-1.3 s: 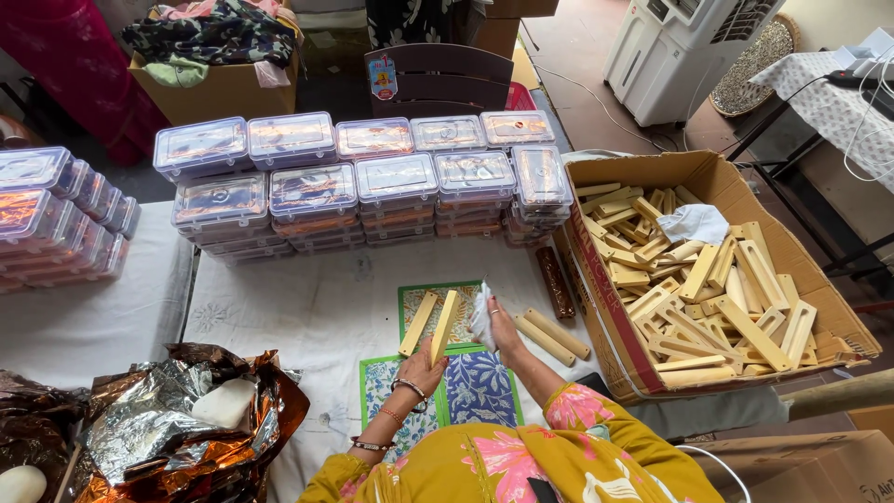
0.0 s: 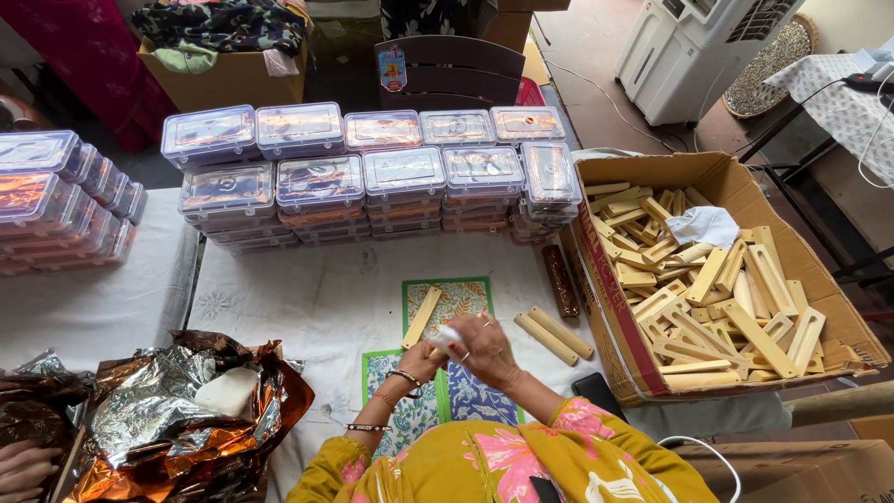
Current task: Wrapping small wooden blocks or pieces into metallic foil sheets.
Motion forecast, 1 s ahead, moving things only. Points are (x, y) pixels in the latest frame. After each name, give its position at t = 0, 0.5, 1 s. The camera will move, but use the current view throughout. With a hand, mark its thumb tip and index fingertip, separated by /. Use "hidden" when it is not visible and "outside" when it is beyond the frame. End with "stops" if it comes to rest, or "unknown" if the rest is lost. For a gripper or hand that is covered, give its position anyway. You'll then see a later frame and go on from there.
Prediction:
white wiping cloth: (447, 338) (497, 338) (491, 345)
left hand: (450, 355)/(446, 358) (424, 330)/(417, 323) (422, 337)/(409, 335)
right hand: (452, 339)/(451, 325) (501, 324)/(505, 316) (498, 350)/(493, 332)

